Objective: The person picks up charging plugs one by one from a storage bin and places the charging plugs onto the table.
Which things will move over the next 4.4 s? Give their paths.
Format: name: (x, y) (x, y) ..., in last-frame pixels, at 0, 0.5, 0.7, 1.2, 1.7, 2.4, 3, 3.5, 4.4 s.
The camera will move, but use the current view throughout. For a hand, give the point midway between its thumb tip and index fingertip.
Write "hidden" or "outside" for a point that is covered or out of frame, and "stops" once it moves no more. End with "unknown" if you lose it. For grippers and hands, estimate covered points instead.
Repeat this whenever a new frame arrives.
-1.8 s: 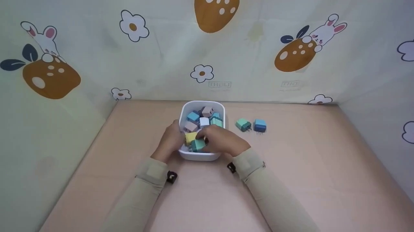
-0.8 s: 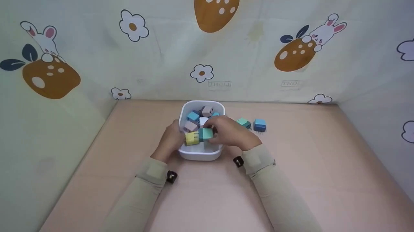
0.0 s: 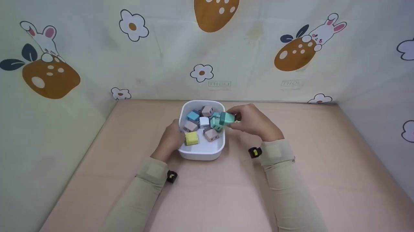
mint green charging plug: (227, 119) (241, 115) (246, 114) (257, 113) (267, 114) (276, 117) (275, 122) stops
right hand: (223, 123) (237, 119) (242, 118) (255, 117) (266, 118) (274, 122) (275, 127) (275, 131) (272, 132)

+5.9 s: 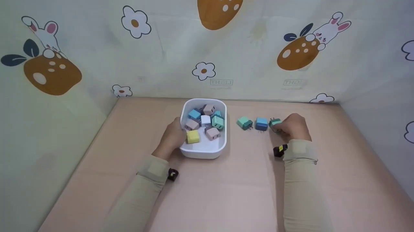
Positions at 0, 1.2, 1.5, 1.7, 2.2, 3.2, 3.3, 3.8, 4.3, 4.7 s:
right hand: (273, 132) (273, 117) (271, 116) (267, 115) (257, 114) (223, 121) (218, 124) (204, 131) (202, 139) (202, 138)

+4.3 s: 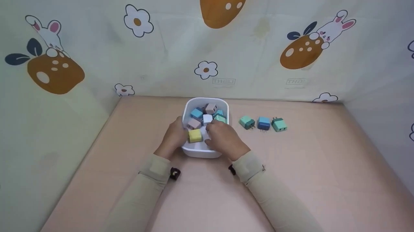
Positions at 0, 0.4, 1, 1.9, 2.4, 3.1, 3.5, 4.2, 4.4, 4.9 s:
pink charging plug: hidden hidden hidden (207, 136) (208, 135) (212, 131) (222, 123) (239, 114) (247, 112) (263, 108)
right hand: (204, 138) (204, 138) (203, 138) (205, 140) (204, 140) (208, 133) (216, 126) (235, 115) (241, 112) (258, 108)

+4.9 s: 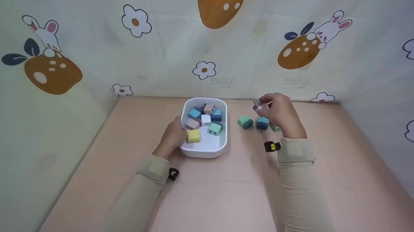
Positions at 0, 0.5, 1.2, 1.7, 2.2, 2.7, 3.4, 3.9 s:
pink charging plug: (261, 108) (276, 107) (288, 110) (290, 114) (292, 119) (291, 122) stops
right hand: (256, 108) (272, 108) (285, 111) (285, 114) (286, 118) (287, 122) stops

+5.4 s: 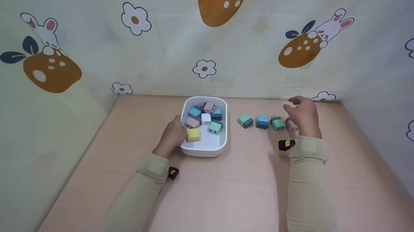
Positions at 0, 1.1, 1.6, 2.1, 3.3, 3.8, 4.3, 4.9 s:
mint green charging plug: (215, 128) (215, 128) (215, 128) (215, 128) (211, 133) (209, 135) stops
right hand: (284, 104) (251, 102) (238, 107) (218, 115) (207, 135) (204, 142) (205, 135) (202, 138)

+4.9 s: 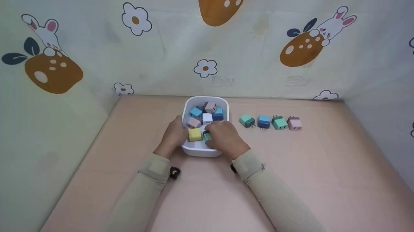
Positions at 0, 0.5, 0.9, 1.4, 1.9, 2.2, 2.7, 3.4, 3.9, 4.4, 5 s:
mint green charging plug: (208, 136) (208, 136) (208, 131) (222, 125) (238, 123) (248, 121) (274, 114) (298, 111) (309, 114) (310, 118) (309, 123)
right hand: (203, 138) (205, 138) (203, 134) (216, 127) (234, 126) (244, 124) (269, 118) (292, 114) (303, 117) (304, 121) (303, 124)

